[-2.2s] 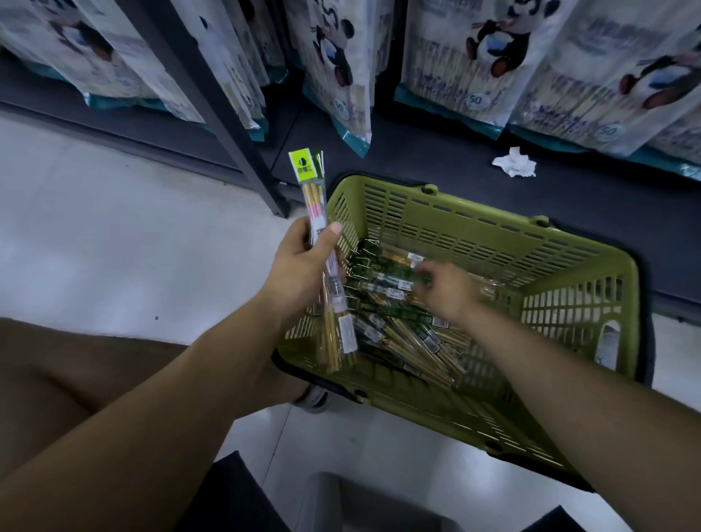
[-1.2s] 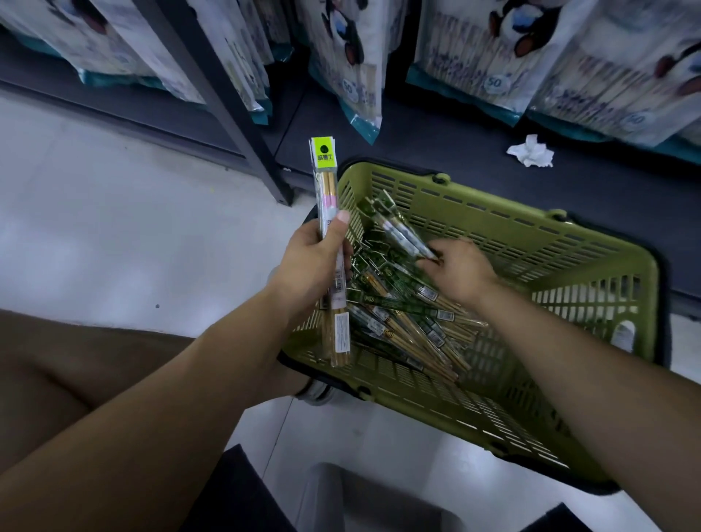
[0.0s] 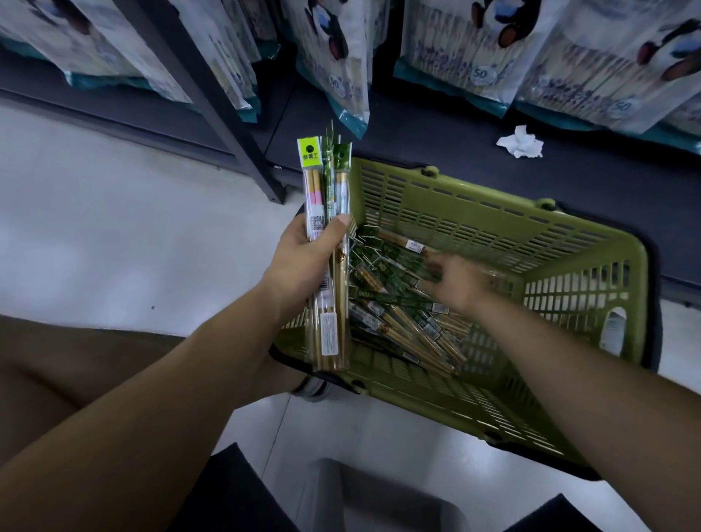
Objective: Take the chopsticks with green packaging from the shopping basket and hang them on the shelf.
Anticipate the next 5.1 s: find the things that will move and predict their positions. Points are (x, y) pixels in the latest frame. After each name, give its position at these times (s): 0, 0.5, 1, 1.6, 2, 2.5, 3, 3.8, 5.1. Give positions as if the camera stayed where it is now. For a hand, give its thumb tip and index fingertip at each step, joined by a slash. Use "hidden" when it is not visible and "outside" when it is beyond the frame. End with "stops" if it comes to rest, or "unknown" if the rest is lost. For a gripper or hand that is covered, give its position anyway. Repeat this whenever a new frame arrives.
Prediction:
pink-banded chopstick pack with lime header: (321, 255) (325, 254) (324, 253) (329, 251) (356, 234) (375, 217) (381, 200) hidden hidden
left hand: (344, 213)/(341, 216) (350, 213)/(343, 220) (348, 213)/(342, 216) (351, 205)/(345, 198) (386, 178)/(370, 169) (435, 188)/(400, 155) (445, 138)/(429, 131) unknown
right hand: (416, 284)/(425, 263) (406, 302)/(414, 284) (404, 308)/(413, 295) (410, 260)/(425, 243) (435, 230)/(461, 216) (448, 226)/(467, 215) (438, 169)/(439, 188) unknown

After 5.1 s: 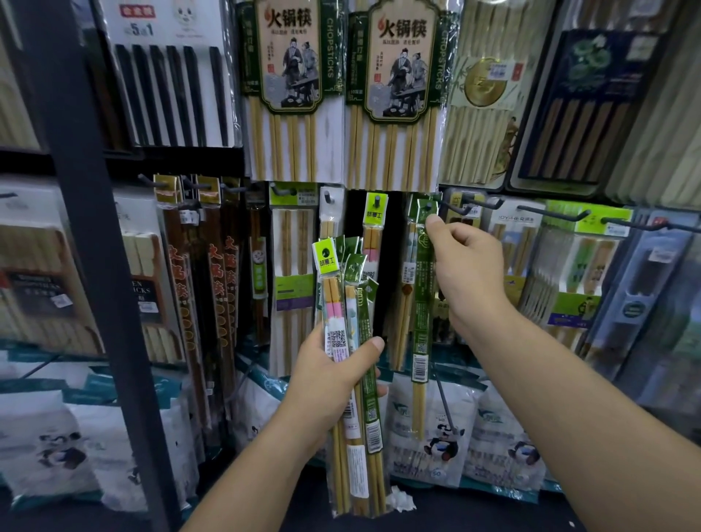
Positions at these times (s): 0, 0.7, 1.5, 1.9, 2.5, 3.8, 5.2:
green chopstick pack: (423, 316) (417, 253) hidden hidden hidden hidden hidden
green chopstick pack: (370, 389) (373, 390) (428, 314) (428, 327) (420, 319) hidden hidden
green-topped clear chopstick pack: hidden hidden (352, 368) (351, 370) (352, 369) (423, 325) (411, 288)
left hand: (381, 338)/(367, 334) (384, 345)/(376, 331) (375, 339)/(361, 337) (372, 339)/(359, 337) (375, 339)/(361, 339) (365, 315)/(353, 318) (361, 309)/(369, 325)
right hand: (437, 215)/(455, 259) (361, 308)/(369, 313) (431, 217)/(421, 234) (433, 216)/(420, 233) (437, 214)/(447, 252) (437, 216)/(430, 244) (392, 247)/(398, 272)

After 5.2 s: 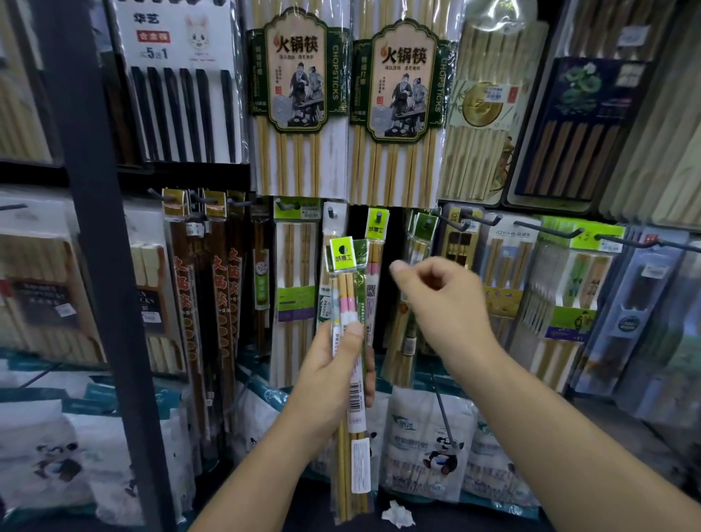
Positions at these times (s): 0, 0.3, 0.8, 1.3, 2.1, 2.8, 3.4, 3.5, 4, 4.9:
pink-banded chopstick pack with lime header: (352, 375) (361, 370) (388, 338) (369, 314) (371, 295) stops
green chopstick pack: hidden hidden hidden hidden (398, 340) (417, 330) (418, 263) (418, 263) hidden hidden
green chopstick pack: hidden hidden hidden hidden hidden hidden (365, 370) (367, 371) (403, 333) (410, 309)
blue-banded chopstick pack with green header: hidden (340, 375) (317, 372) (311, 369) (335, 379) (334, 377) (341, 372) (341, 372) (328, 371) (334, 372)
left hand: (363, 321)/(371, 338) (378, 328)/(370, 302) (325, 316)/(336, 336) (331, 322)/(311, 304) (358, 324)/(351, 325) (359, 332)/(352, 328) (386, 345)/(373, 332) (385, 348)/(373, 333) (348, 332)/(353, 337) (357, 334)/(361, 336)
right hand: (394, 261)/(399, 285) (360, 288)/(364, 302) (387, 231)/(376, 258) (380, 241)/(374, 271) (414, 247)/(406, 267) (434, 229)/(445, 267) (369, 282)/(378, 295) (366, 289)/(379, 297) (436, 239)/(420, 254) (417, 252)/(422, 284)

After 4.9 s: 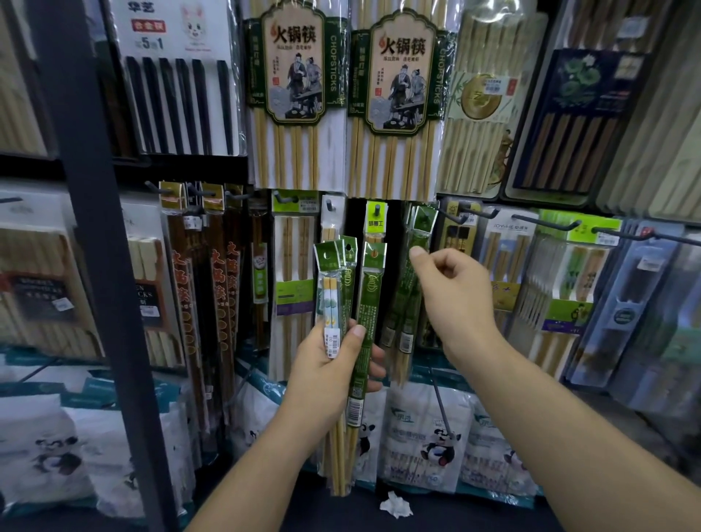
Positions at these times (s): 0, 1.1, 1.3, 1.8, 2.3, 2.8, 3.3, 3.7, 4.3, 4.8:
green chopstick pack: (361, 356) (411, 324) (412, 325) (411, 291) hidden hidden hidden hidden hidden hidden
green chopstick pack: hidden (351, 338) (351, 339) (362, 336) (413, 320) (413, 314) (410, 304) (413, 260) hidden hidden
blue-banded chopstick pack with green header: (333, 364) (333, 365) (332, 366) (345, 369) (331, 365) (334, 367) (339, 366) (358, 364) (407, 315) (409, 315)
left hand: (356, 326)/(360, 329) (359, 324)/(374, 320) (357, 322)/(371, 325) (375, 331)/(384, 333) (350, 322)/(372, 325) (356, 325)/(374, 335) (347, 320)/(355, 337) (376, 325)/(382, 335) (350, 323)/(364, 338) (354, 326)/(370, 338)
right hand: (415, 245)/(420, 276) (433, 230)/(428, 256) (433, 227)/(431, 259) (394, 274)/(388, 285) (434, 234)/(429, 237) (436, 218)/(429, 248) (428, 228)/(430, 248) (380, 263)/(380, 280) (430, 222)/(421, 234) (432, 223)/(425, 248)

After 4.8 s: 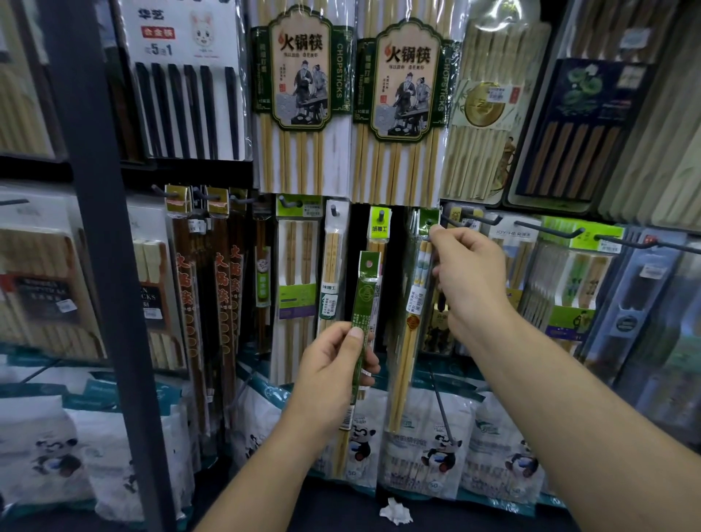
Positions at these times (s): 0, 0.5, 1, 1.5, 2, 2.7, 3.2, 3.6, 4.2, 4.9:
green chopstick pack: (355, 362) (357, 363) (361, 361) (415, 324) (420, 321) (418, 303) (417, 306) (414, 301) (410, 291) (407, 288)
left hand: (357, 331)/(373, 343) (359, 331)/(375, 346) (365, 328)/(382, 338) (418, 302)/(421, 290) (421, 291)/(423, 282) (414, 267)/(408, 260) (427, 231)/(406, 222) (428, 227)/(399, 219) (428, 223)/(402, 226) (413, 244)/(399, 239)
right hand: (436, 229)/(428, 254) (436, 225)/(433, 246) (432, 241)/(427, 260) (437, 231)/(429, 246) (446, 215)/(434, 241) (436, 249)/(442, 251) (432, 255)/(439, 232) (420, 257)/(425, 233) (405, 262)/(411, 239) (410, 263)/(413, 246)

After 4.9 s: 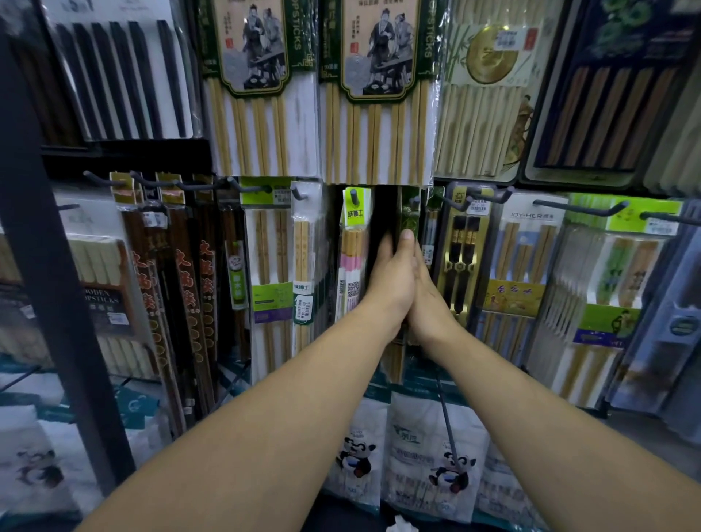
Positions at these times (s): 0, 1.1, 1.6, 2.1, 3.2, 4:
left hand: (406, 232)/(392, 228) outside outside outside outside outside
right hand: (404, 255)/(410, 235) outside outside outside outside outside

